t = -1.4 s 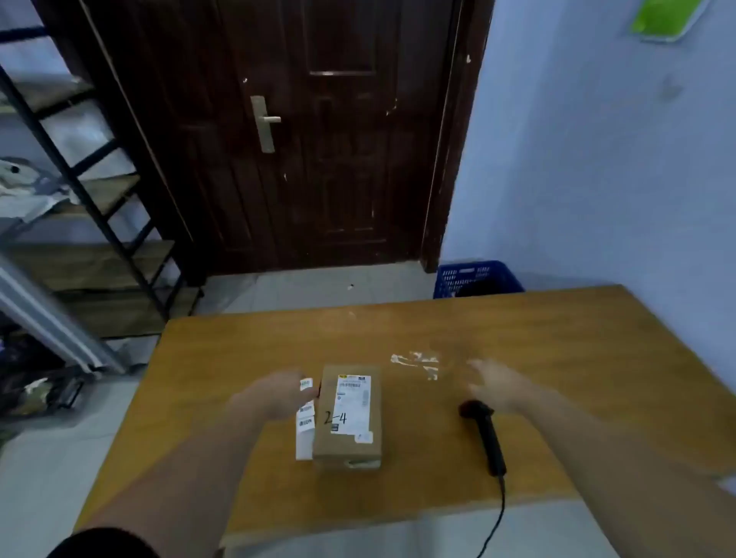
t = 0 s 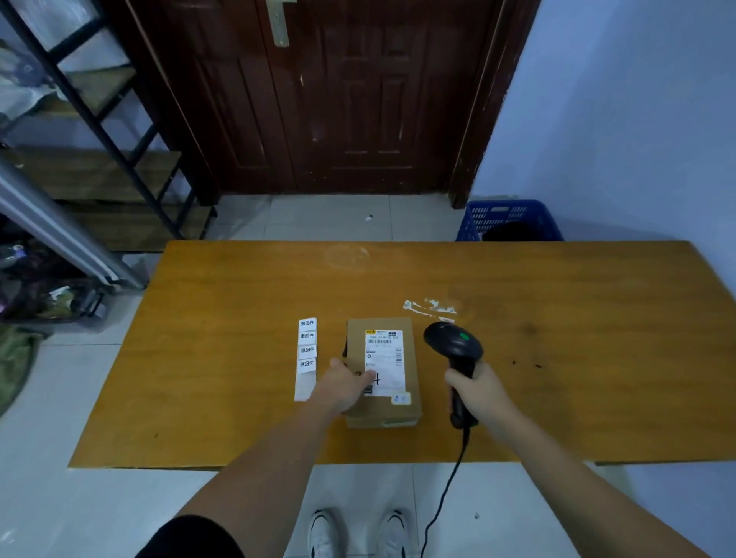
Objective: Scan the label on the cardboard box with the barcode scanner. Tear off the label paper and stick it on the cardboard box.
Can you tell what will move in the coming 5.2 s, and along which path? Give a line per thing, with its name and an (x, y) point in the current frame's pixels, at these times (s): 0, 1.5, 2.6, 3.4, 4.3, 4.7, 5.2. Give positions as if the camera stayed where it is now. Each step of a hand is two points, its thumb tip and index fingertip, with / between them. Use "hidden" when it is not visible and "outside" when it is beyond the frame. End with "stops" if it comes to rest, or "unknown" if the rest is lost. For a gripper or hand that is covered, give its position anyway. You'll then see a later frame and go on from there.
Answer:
black barcode scanner: (459, 364) (403, 363) (480, 381) (479, 394) (481, 382) stops
white strip of labels: (306, 359) (306, 359) (306, 359) (306, 359) (307, 356) (311, 350) (357, 360)
small white sticker: (307, 364) (307, 364) (307, 364) (307, 364) (307, 364) (313, 352) (343, 349)
left hand: (372, 370)/(343, 364) (373, 382)/(349, 360) (372, 380)/(351, 367) (371, 381)/(348, 369) (315, 388)/(283, 382) (323, 373)/(319, 372) (369, 371)/(365, 353)
right hand: (448, 381)/(453, 393) (392, 370)/(394, 376) (468, 388)/(475, 390) (458, 392)/(481, 393) (398, 392)/(413, 368) (403, 380)/(428, 355) (369, 330)/(366, 344)

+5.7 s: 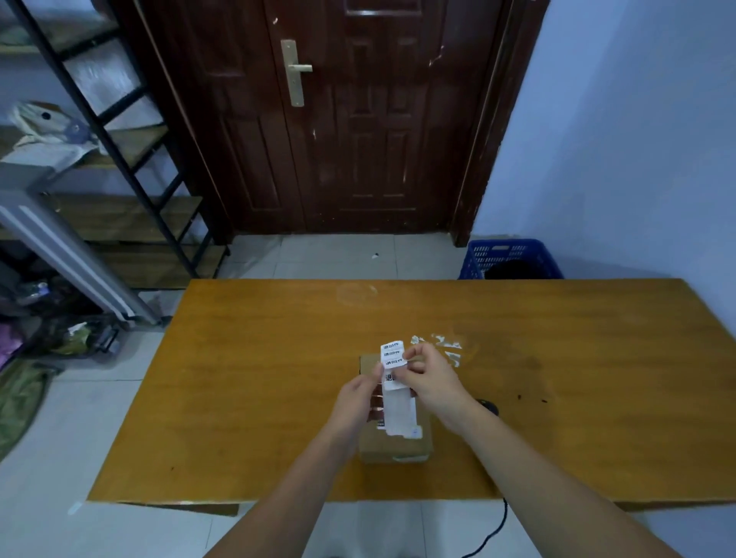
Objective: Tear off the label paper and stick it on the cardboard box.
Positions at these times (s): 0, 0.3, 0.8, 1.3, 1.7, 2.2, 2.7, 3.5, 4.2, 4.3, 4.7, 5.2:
white strip of labels: (396, 384) (401, 375) (412, 373) (406, 377) (394, 379) (323, 395) (316, 412) (318, 398) stops
small white sticker: (394, 377) (402, 379) (414, 378) (411, 383) (400, 377) (420, 396) (416, 413) (403, 368) (408, 358) stops
left hand: (383, 366)/(398, 380) (392, 367)/(402, 374) (401, 365)/(409, 372) (396, 369)/(401, 377) (382, 370)/(387, 377) (312, 388)/(317, 388) (319, 392)/(316, 386) (400, 367)/(398, 376) (402, 350)/(396, 358) (402, 351)/(396, 360) (403, 352)/(397, 363) (403, 354)/(393, 350)
right hand: (394, 372)/(403, 362) (402, 379)/(414, 362) (414, 384)/(413, 366) (409, 391)/(408, 375) (409, 393)/(409, 393) (426, 393)/(426, 395) (421, 413)/(420, 410) (414, 370)/(412, 373) (414, 354)/(413, 354) stops

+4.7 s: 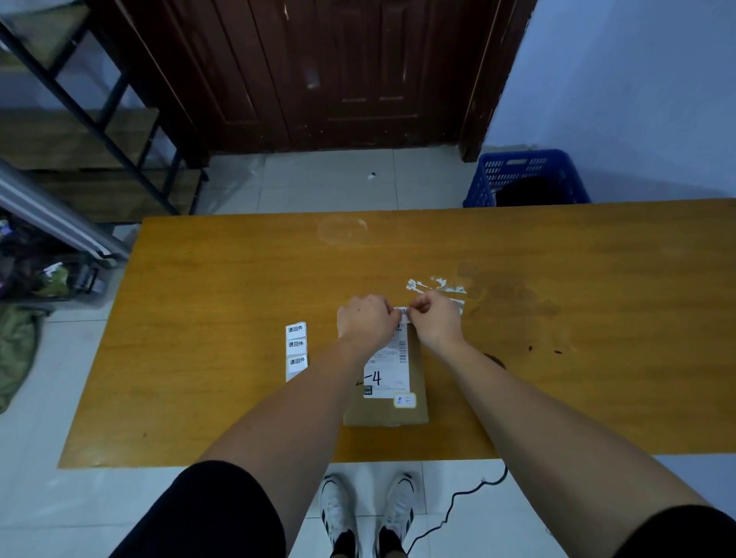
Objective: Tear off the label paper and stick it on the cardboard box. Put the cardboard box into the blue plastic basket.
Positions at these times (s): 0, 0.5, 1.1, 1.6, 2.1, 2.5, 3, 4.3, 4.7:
cardboard box marked 2-4: (386, 368) (386, 368) (386, 368) (386, 368) (386, 368) (386, 368) (380, 373) outside hidden
left hand: (396, 306)/(388, 318) (395, 307)/(384, 302) (392, 299)/(389, 307) (400, 315)/(391, 304) (398, 309)/(391, 308) (378, 302)/(371, 285) (368, 375)/(354, 374) unknown
right hand: (410, 309)/(410, 307) (410, 310)/(412, 304) (410, 304)/(410, 306) (403, 316)/(411, 301) (411, 311)/(412, 307) (415, 319)/(429, 315) (392, 385)/(404, 380) outside unknown

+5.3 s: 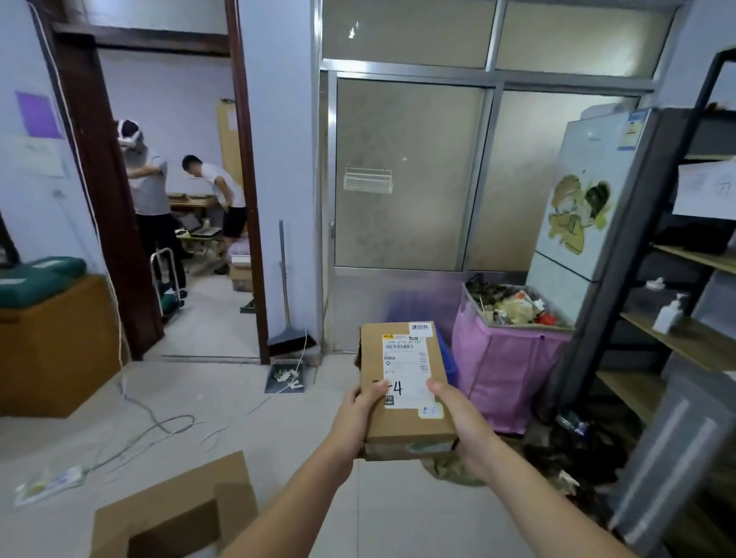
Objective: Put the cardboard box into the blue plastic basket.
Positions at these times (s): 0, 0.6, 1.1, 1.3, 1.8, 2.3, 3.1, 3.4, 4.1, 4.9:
cardboard box marked 2-4: (404, 388) (413, 317) (401, 284) (392, 274) (397, 264) (398, 251) (408, 254) (416, 267) (415, 330) (410, 363)
small white sticker: (421, 329) (427, 287) (411, 263) (403, 256) (409, 252) (407, 243) (419, 250) (425, 265) (421, 331) (415, 366)
left hand: (390, 381)/(383, 386) (403, 311)/(396, 325) (394, 278)/(388, 291) (385, 269)/(380, 282) (391, 260)/(387, 271) (393, 248)/(394, 257) (404, 253)/(405, 260) (413, 265)/(409, 275) (411, 329)/(408, 337) (404, 366)/(403, 371)
right hand: (424, 382)/(416, 384) (425, 318)/(423, 328) (412, 286)/(409, 294) (403, 276)/(399, 284) (405, 266)/(401, 273) (405, 254)/(402, 262) (414, 258)/(413, 262) (421, 271)/(421, 277) (420, 335)/(419, 341) (415, 367)/(416, 375)

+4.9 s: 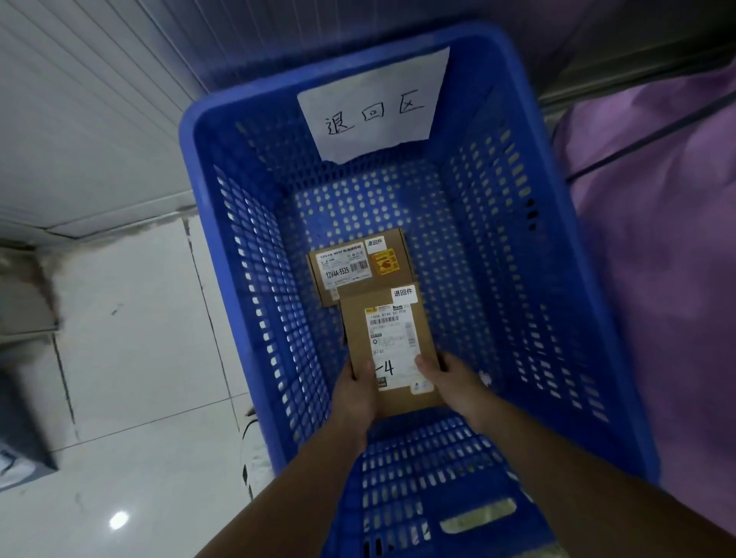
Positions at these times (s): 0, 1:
cardboard box marked 2-4: (390, 345) (355, 273)
small white sticker: (404, 295) (366, 227)
left hand: (367, 360)/(366, 355) (337, 292)/(325, 286)
right hand: (416, 356)/(418, 355) (388, 292)/(382, 272)

